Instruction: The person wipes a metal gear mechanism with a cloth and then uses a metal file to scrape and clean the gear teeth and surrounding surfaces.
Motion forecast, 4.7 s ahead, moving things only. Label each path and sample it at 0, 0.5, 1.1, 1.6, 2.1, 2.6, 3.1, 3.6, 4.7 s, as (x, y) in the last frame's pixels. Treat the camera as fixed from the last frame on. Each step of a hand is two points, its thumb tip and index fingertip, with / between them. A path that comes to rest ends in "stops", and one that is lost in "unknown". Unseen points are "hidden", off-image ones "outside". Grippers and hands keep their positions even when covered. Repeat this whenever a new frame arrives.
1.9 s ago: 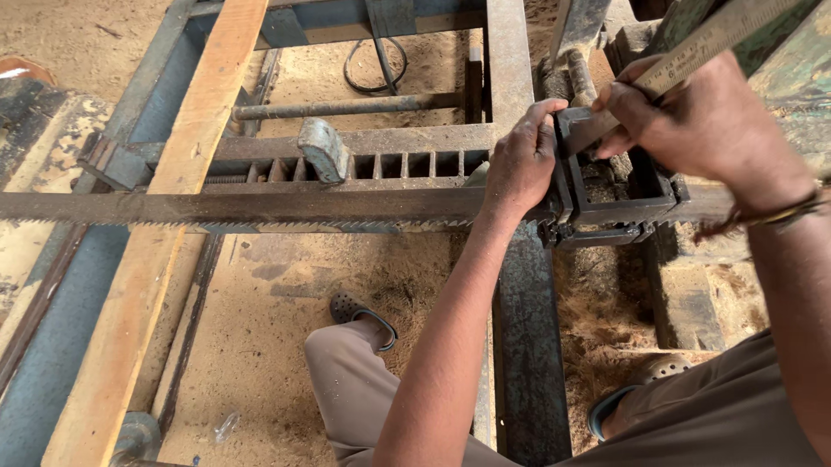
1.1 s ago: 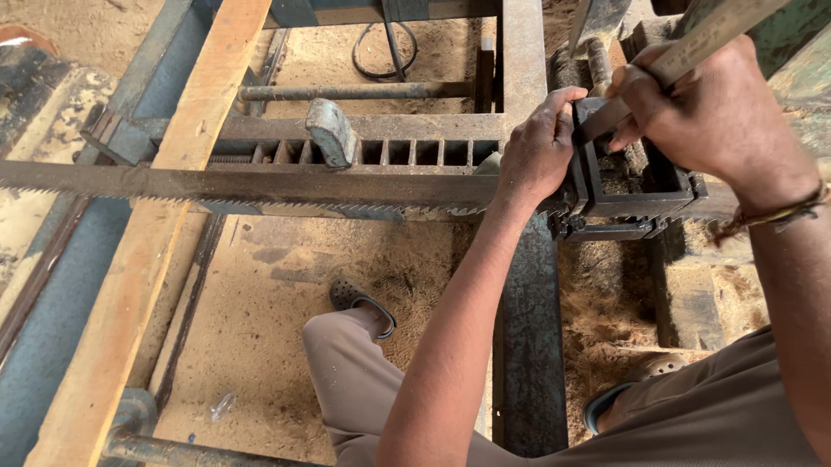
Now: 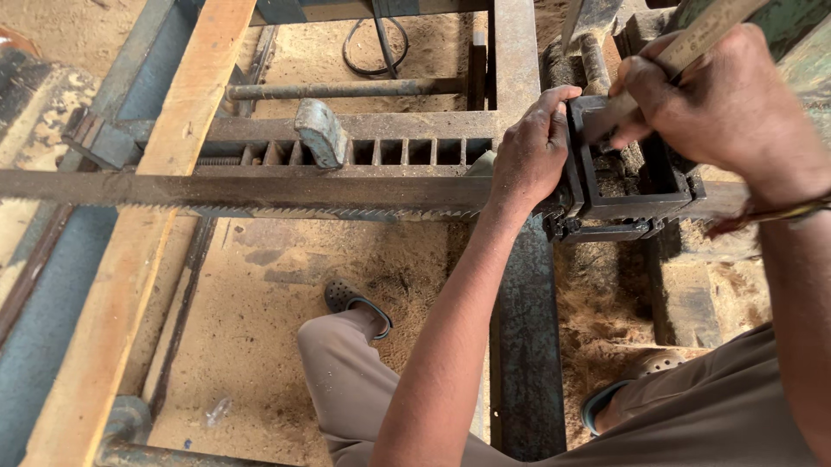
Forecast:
flat steel ruler: (688, 47) (664, 48) (742, 18) (726, 23) (705, 115) (666, 71) (676, 67) (693, 59) (698, 72)
left hand: (560, 114)/(573, 90) (563, 105)/(579, 82) (556, 111)/(568, 86) (560, 106)/(572, 84) (582, 110)/(591, 81) (647, 99)/(648, 73) (648, 102)/(651, 71) (657, 108)/(656, 89) (651, 132)/(656, 116)
right hand: (638, 78)/(637, 84) (623, 76)/(624, 105) (795, 41)/(745, 37) (756, 85)/(752, 37) (698, 98)/(685, 86) (694, 53)/(681, 66) (720, 37)/(701, 52) (714, 49)/(706, 56) (711, 61)/(699, 69)

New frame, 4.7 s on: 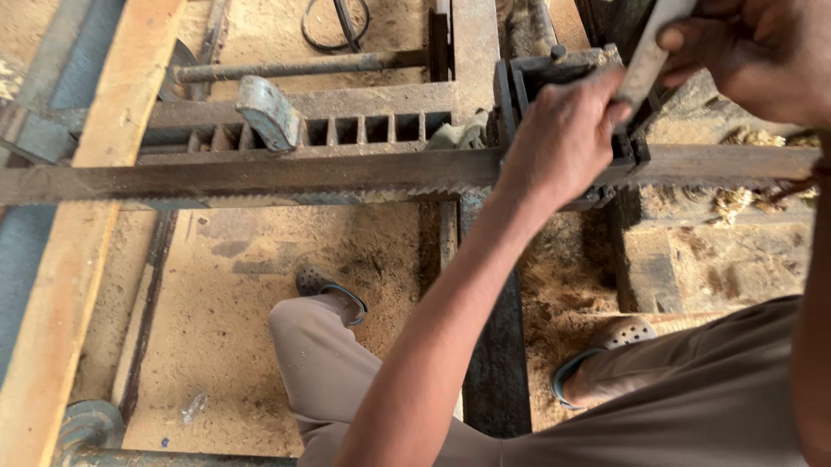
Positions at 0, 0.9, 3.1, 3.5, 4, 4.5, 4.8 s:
flat steel ruler: (660, 36) (704, 33) (700, 136) outside outside (829, 154) (828, 151)
left hand: (619, 103)/(624, 86) (647, 127)/(643, 125) (612, 102)/(604, 75) (611, 119)/(600, 97) (616, 129)/(602, 112) (623, 128)/(605, 109) (628, 129)/(601, 109)
right hand: (672, 23)/(661, 33) (681, 84)/(667, 65) (594, 116)/(591, 114) (795, 111)/(791, 107) (708, 137)/(707, 116) (700, 134)/(691, 133) (709, 139)/(698, 140)

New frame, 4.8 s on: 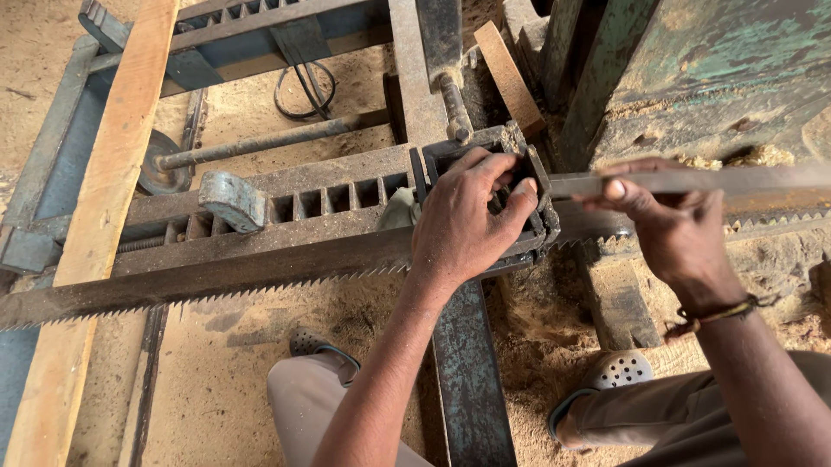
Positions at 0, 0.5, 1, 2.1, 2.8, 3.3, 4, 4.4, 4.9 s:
flat steel ruler: (712, 180) (709, 183) (698, 191) (713, 206) (721, 200) (716, 146) (710, 125) (708, 113) (683, 107)
left hand: (529, 186)/(511, 166) (540, 190)/(512, 157) (550, 207)/(516, 154) (554, 209)/(526, 151) (545, 220)/(524, 148) (550, 219)/(530, 148) (552, 221)/(532, 148) (506, 209)/(495, 124) (506, 211)/(505, 138)
right hand: (610, 180)/(605, 180) (590, 177)/(582, 172) (603, 179)/(594, 171) (613, 190)/(603, 185) (601, 190)/(587, 194) (600, 180)/(584, 185) (595, 167)/(582, 172) (585, 167)/(575, 167) (579, 150)/(568, 153)

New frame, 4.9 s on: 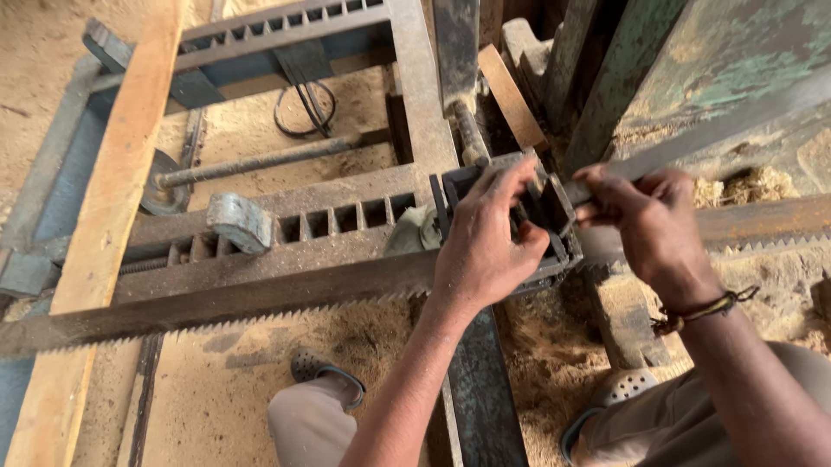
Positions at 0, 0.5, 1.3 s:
flat steel ruler: (708, 130) (691, 85) (648, 93)
left hand: (529, 229)/(529, 158) (508, 214)/(494, 149) (516, 209)/(494, 153)
right hand: (601, 169)/(589, 172) (594, 148)/(589, 145) (574, 128)/(573, 120)

